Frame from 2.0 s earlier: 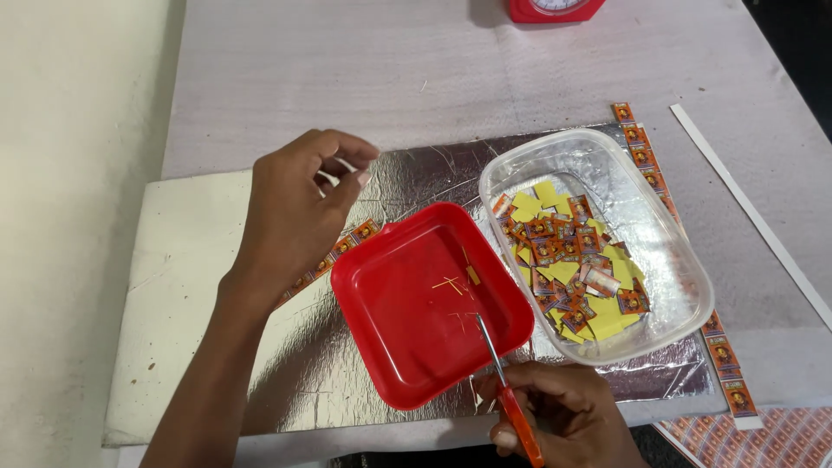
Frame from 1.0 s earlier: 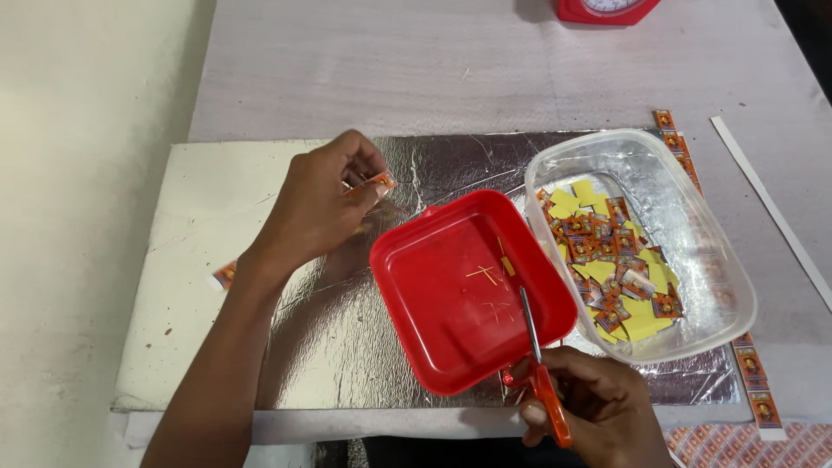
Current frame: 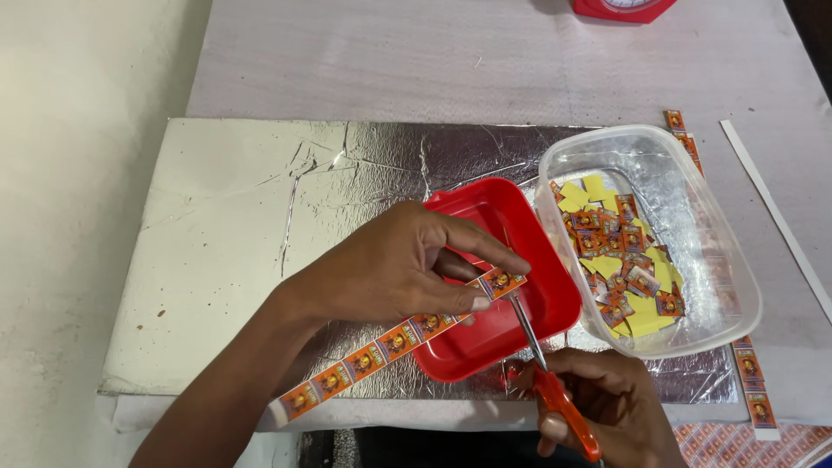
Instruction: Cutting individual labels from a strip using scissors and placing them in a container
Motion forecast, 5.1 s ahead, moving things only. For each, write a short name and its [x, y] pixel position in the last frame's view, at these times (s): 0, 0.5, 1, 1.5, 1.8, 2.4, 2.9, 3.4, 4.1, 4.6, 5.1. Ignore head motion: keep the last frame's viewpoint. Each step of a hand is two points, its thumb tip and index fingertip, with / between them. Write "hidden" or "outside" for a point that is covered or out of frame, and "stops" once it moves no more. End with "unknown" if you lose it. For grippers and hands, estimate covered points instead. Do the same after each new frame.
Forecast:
left hand: [483, 303]/[525, 268] [491, 301]/[527, 262] [477, 298]/[524, 274] [478, 301]/[522, 272] [481, 303]/[525, 279] [483, 303]/[526, 278] [487, 308]/[530, 275] [490, 310]/[533, 280] [497, 318]/[542, 289] [497, 321]/[539, 290] [502, 325]/[543, 295]

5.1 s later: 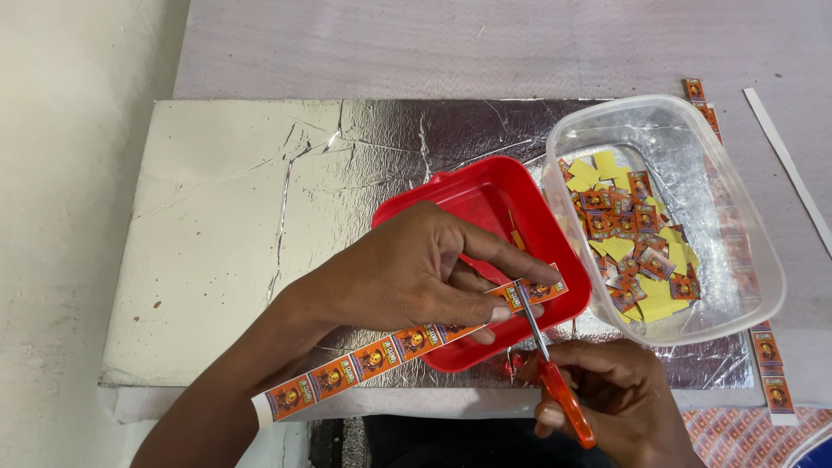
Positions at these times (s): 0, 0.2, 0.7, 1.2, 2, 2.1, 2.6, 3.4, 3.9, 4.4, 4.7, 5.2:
orange-handled scissors: [547, 361] [546, 361] [548, 362] [559, 361] [553, 363] [553, 361] [571, 360] [564, 358] [562, 365] stops
strip of orange labels: [410, 343] [412, 343] [411, 349] [348, 284] [361, 231] stops
single orange label: hidden hidden hidden [496, 186] [400, 97] [432, 116] [515, 265] [533, 290] [529, 301] [531, 306] stops
left hand: [507, 316]/[551, 283] [506, 317]/[552, 281] [514, 323]/[558, 290] [460, 245]/[497, 179] [399, 106]/[405, 99] [426, 131]/[432, 114] [515, 275]/[532, 249] [543, 301]/[536, 265] [540, 308]/[525, 289] [542, 312]/[527, 293] [542, 320]/[524, 298] [541, 321]/[519, 294]
right hand: [536, 418]/[529, 368] [534, 419]/[528, 370] [539, 416]/[534, 367] [550, 413]/[550, 358] [541, 415]/[532, 367] [541, 418]/[540, 358] [559, 413]/[545, 358] [549, 409]/[532, 359] [550, 415]/[529, 367] [550, 415]/[531, 367] [550, 415]/[532, 364] [552, 422]/[534, 369]

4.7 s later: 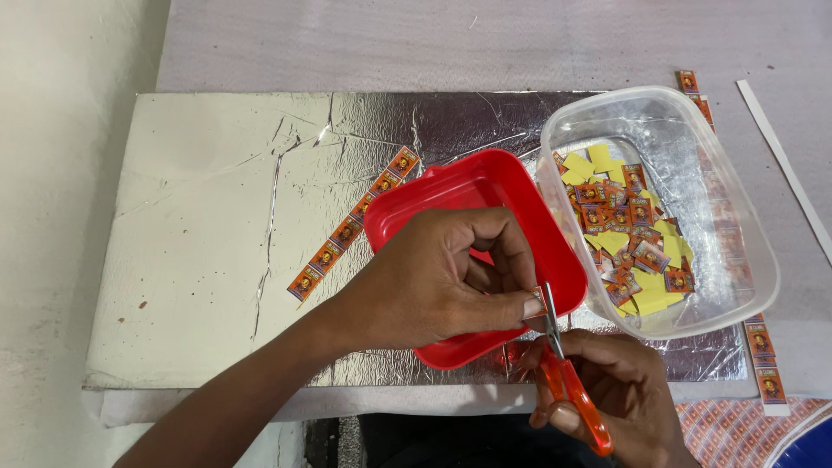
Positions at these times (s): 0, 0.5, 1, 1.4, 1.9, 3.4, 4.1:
single orange label: [529, 303] [527, 305] [527, 305] [527, 305] [528, 304] [520, 264] [529, 265]
left hand: [539, 314]/[521, 292] [538, 316]/[516, 288] [535, 319]/[521, 264] [535, 319]/[520, 263] [535, 319]/[522, 263] [535, 271]/[527, 247] [538, 277]/[538, 241]

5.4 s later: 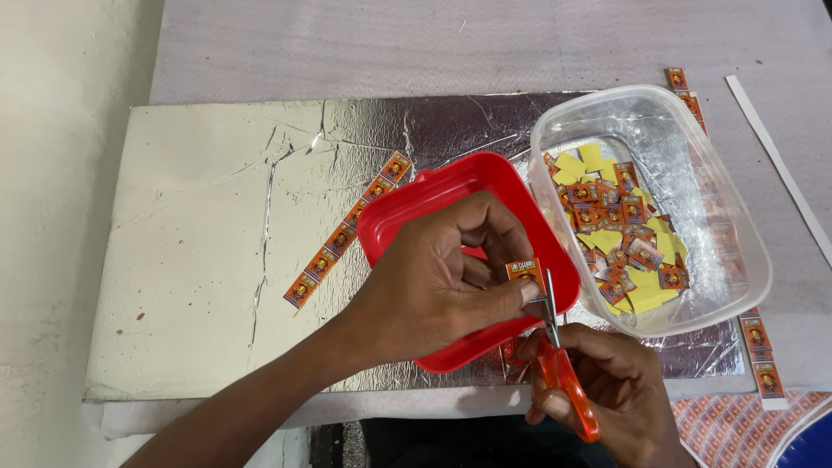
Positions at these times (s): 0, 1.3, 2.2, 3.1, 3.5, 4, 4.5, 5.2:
single orange label: [525, 279] [524, 279] [526, 281] [530, 297] [525, 275] [527, 289] stops
left hand: [535, 294]/[523, 262] [538, 295]/[518, 266] [539, 297]/[519, 268] [543, 315]/[525, 281] [523, 287]/[549, 258] [536, 294]/[513, 275] [538, 300]/[510, 284] [537, 300]/[507, 286]

